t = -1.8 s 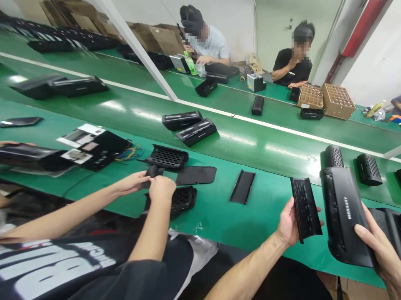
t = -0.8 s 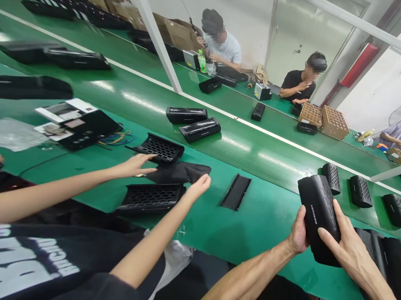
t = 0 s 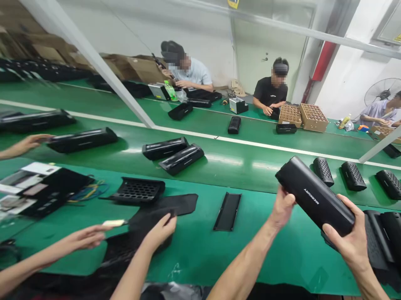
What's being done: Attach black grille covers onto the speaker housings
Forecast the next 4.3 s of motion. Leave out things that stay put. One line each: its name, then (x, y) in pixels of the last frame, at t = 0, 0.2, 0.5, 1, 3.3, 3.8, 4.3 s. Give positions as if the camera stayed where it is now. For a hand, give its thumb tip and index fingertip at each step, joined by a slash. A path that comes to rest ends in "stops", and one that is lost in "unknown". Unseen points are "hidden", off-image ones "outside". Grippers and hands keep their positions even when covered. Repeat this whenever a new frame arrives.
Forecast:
black speaker housing: (315, 197) (318, 204) (313, 207) (311, 208) (298, 227) (293, 190) (303, 168)
black grille cover: hidden hidden hidden hidden (298, 227) (293, 189) (303, 167)
left hand: (291, 192)/(290, 174) (288, 201)/(287, 164) (290, 205)/(291, 172) (288, 204)/(302, 205) (279, 213)/(277, 210) (277, 185)/(272, 182) (225, 205)/(221, 205)
right hand: (323, 221)/(341, 199) (335, 228)/(341, 202) (327, 231)/(333, 203) (308, 236)/(321, 194) (314, 227)/(309, 236) (305, 197)/(304, 203) (308, 177)/(312, 182)

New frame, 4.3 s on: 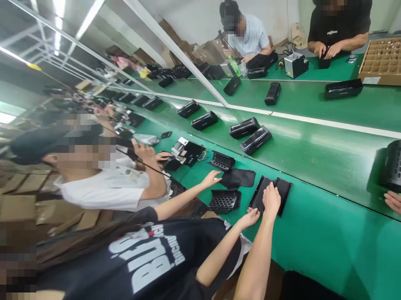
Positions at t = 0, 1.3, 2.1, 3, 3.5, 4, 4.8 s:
black speaker housing: (392, 166) hidden outside stops
black speaker housing: (256, 141) (281, 146) (390, 252) outside outside outside outside
black grille cover: (393, 166) hidden outside stops
black grille cover: (261, 195) (296, 205) (308, 208) (351, 280) outside (363, 287) (369, 286)
left hand: (276, 187)/(274, 183) (280, 215)/(278, 212) (301, 201)/(301, 201) (350, 291)/(344, 253) outside/(359, 273) (336, 257)/(368, 275) (364, 267)/outside
right hand: (400, 186)/outside (292, 151)/(297, 137) (393, 267)/outside outside outside outside outside

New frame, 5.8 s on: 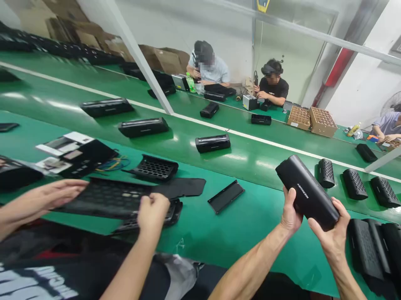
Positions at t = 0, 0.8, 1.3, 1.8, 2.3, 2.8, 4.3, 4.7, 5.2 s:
black speaker housing: (307, 193) (313, 201) (314, 219) (310, 216) (304, 230) (299, 220) (311, 164) stops
black grille cover: hidden hidden hidden hidden (302, 236) (297, 223) (312, 164) stops
black grille cover: hidden (239, 207) (239, 207) (239, 207) (239, 207) (239, 207) (255, 207) (260, 209) (253, 203)
right hand: (310, 218)/(334, 202) (320, 227)/(335, 202) (340, 228)/(338, 199) (326, 223)/(329, 210) (320, 227)/(316, 229) (310, 228)/(313, 226) (270, 200)/(268, 200) (273, 196)/(273, 197) (265, 175)/(269, 178)

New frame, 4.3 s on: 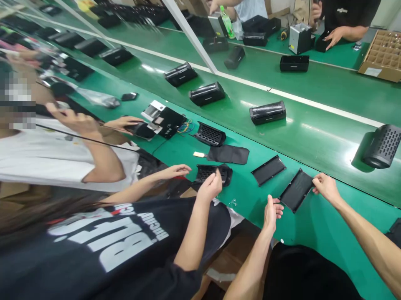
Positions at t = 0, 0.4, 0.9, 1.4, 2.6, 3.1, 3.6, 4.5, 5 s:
black speaker housing: (268, 112) (268, 112) (268, 112) (268, 112) (291, 124) hidden hidden outside outside
black grille cover: (296, 190) (305, 207) (295, 197) (291, 177) (277, 179) (300, 210) (338, 229) hidden hidden
left hand: (269, 191)/(278, 199) (292, 187)/(308, 193) (291, 190)/(300, 188) (292, 185)/(289, 173) (262, 173)/(283, 167) (283, 185)/(311, 190) (311, 197)/(343, 208) (347, 218)/(393, 217) (359, 223)/(361, 187)
right hand: (313, 183)/(312, 183) (321, 187)/(320, 187) (312, 154)/(316, 157) (307, 169)/(307, 178) (307, 129)/(318, 116) unknown

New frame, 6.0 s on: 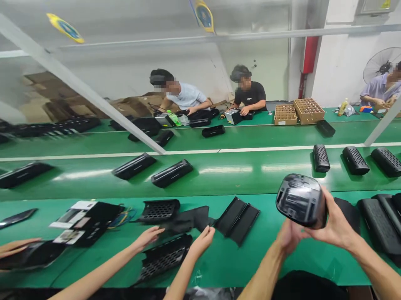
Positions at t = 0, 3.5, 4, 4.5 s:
right hand: (307, 223)/(309, 185) outside outside outside

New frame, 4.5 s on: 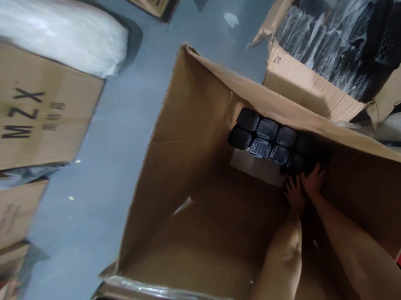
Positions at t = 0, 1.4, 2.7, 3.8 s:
bunch of black speaker housings: (300, 171) (313, 194) hidden hidden
left hand: (306, 192)/(298, 176) (309, 225)/(298, 194) unknown
right hand: (303, 173)/(318, 163) (314, 181)/(339, 177) unknown

